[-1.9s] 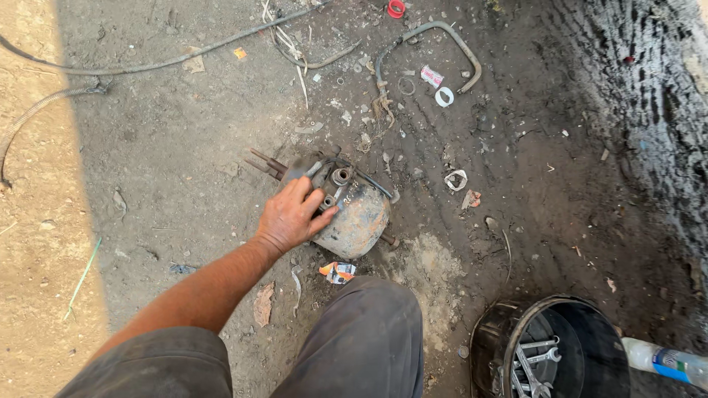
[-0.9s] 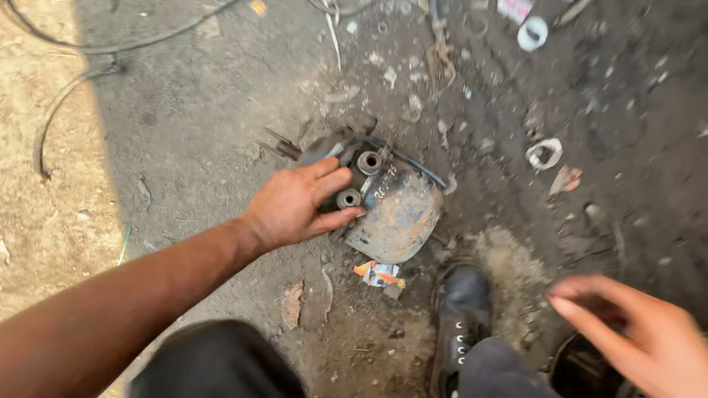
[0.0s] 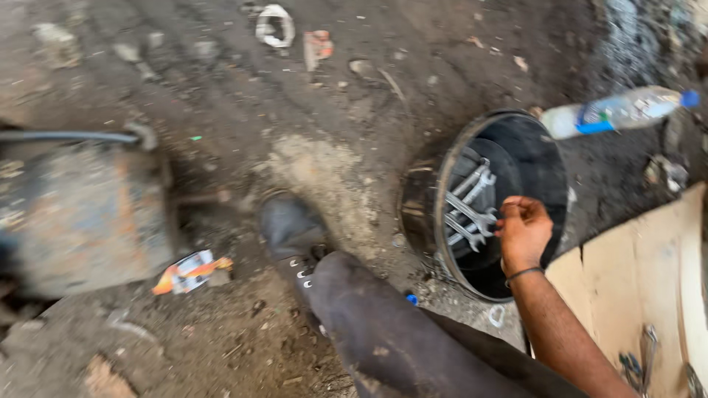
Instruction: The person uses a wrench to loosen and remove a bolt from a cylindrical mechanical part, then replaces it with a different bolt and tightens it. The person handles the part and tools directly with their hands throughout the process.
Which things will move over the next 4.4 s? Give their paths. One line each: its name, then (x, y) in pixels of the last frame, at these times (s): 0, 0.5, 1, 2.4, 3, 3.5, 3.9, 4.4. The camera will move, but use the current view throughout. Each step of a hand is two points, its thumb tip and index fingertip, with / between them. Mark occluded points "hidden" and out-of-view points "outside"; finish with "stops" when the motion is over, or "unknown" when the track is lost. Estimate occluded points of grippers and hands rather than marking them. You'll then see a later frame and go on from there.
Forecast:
rusty cylindrical brake chamber: (61, 216) (61, 216) (61, 216) (73, 192) (71, 191) (61, 196) (62, 198) (69, 198)
silver double open-end wrench: hidden (453, 206) hidden (233, 238) (239, 239) (229, 238) (210, 298) (136, 332)
right hand: (509, 204)/(507, 202) (459, 220)/(467, 201) (448, 175)/(453, 168) (209, 233)/(227, 247) (211, 234)/(233, 252) (217, 228)/(216, 251) (199, 291)/(196, 298) (121, 319)/(113, 325)

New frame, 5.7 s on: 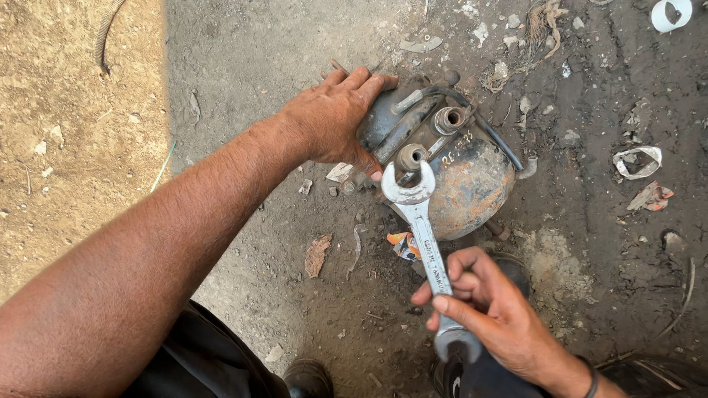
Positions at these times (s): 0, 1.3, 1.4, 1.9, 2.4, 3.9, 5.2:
silver double open-end wrench: (433, 263) (533, 191) (500, 221) (447, 254) (505, 185) (421, 255) (413, 257)
right hand: (445, 297)/(449, 279) (523, 199)/(534, 222) (500, 225)/(494, 248) (446, 251)/(432, 261) (474, 184)/(490, 191) (423, 238)/(401, 247) (420, 228)/(395, 242)

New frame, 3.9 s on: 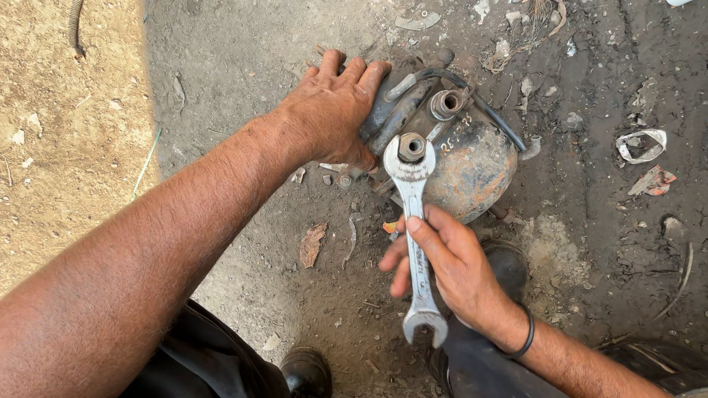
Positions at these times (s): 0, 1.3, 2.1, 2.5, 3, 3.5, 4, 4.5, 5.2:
silver double open-end wrench: (417, 243) (409, 246) (475, 234) (414, 245) (500, 187) (528, 158) (630, 58) (577, 131) (532, 167)
right hand: (419, 226)/(397, 236) (417, 216)/(391, 231) (462, 214)/(462, 243) (424, 220)/(400, 235) (479, 178)/(489, 179) (497, 146)/(511, 160) (626, 32)/(612, 57) (607, 116)/(585, 117) (566, 170)/(541, 157)

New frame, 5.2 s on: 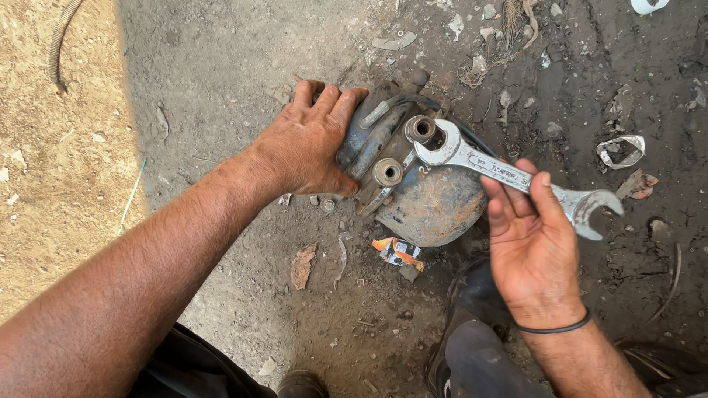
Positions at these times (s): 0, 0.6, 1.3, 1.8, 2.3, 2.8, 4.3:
rusty cylindrical brake chamber: (416, 166) (417, 167) (423, 159) (423, 165) (429, 161) (434, 162) (427, 163)
silver double open-end wrench: (517, 178) (530, 125) (360, 206) (554, 168) (411, 36) (502, 223) (519, 224)
hollow threaded metal bolt fitting: (421, 128) (423, 128) (427, 128) (430, 127) (439, 125) (441, 124) (434, 120)
left hand: (348, 195)/(362, 92) (352, 197)/(364, 92) (360, 197)/(368, 97) (359, 194)/(370, 90) (366, 193)/(371, 89) (372, 191)/(379, 85) (358, 187)/(373, 85)
right hand: (549, 179)/(525, 167) (554, 107)/(529, 114) (357, 239)/(356, 234) (606, 192)/(590, 159) (360, 17)/(375, 5) (510, 252)/(502, 227) (564, 229)/(537, 218)

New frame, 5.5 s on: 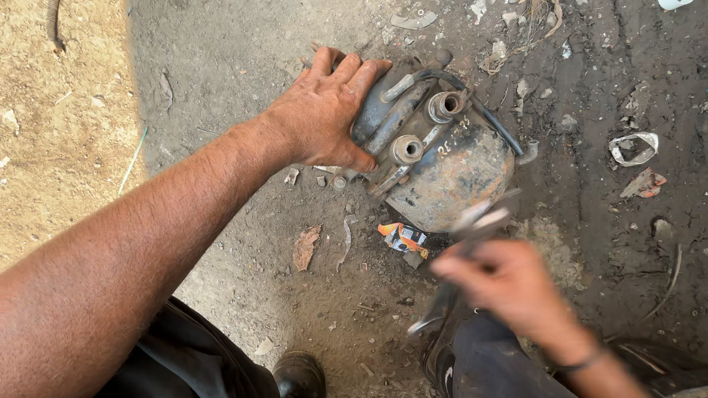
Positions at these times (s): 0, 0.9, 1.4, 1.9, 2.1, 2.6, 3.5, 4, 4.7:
rusty cylindrical brake chamber: (435, 149) (438, 146) (449, 142) (444, 141) stops
silver double open-end wrench: (461, 265) (371, 277) stops
hollow threaded metal bolt fitting: (448, 105) (469, 98) (466, 97) (469, 95) (462, 98) (464, 97) (523, 106) (506, 113) (480, 104)
left hand: (365, 173)/(386, 64) (384, 166)/(401, 62) (387, 163)/(403, 60) (383, 163)/(400, 59) (383, 163)/(401, 58) (384, 163)/(401, 58) (380, 163)/(398, 60) stops
right hand: (440, 260)/(443, 265) (454, 120)/(485, 96) (468, 107)/(465, 78) (458, 116)/(485, 88) (477, 111)/(452, 95) (486, 112)/(463, 99) (538, 110)/(523, 91) (516, 128)/(507, 95) (483, 115)/(473, 86)

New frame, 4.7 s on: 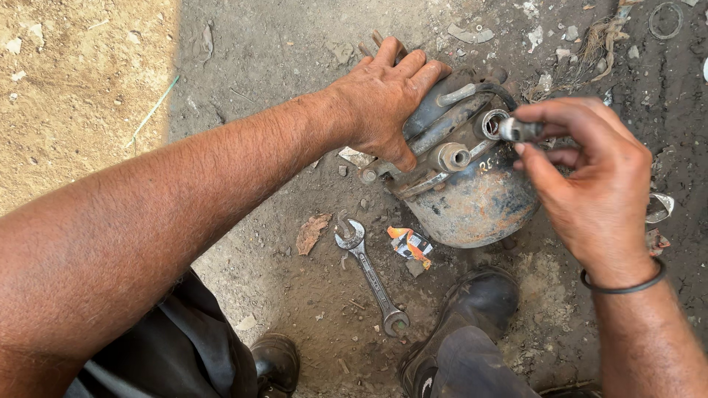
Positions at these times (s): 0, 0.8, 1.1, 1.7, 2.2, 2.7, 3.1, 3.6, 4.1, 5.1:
hollow threaded metal bolt fitting: (519, 130) (508, 122) (508, 121) (508, 120) (510, 121) (509, 120) (505, 122) (506, 120) (504, 122) (499, 124)
right hand: (521, 142)/(520, 111) (505, 145)/(507, 108) (493, 136)/(523, 106) (479, 139)/(524, 106) (498, 141)/(517, 103) (477, 132)/(527, 114) (495, 146)/(499, 103) (477, 126)/(516, 108) (485, 133)/(503, 110) (480, 138)/(498, 108)

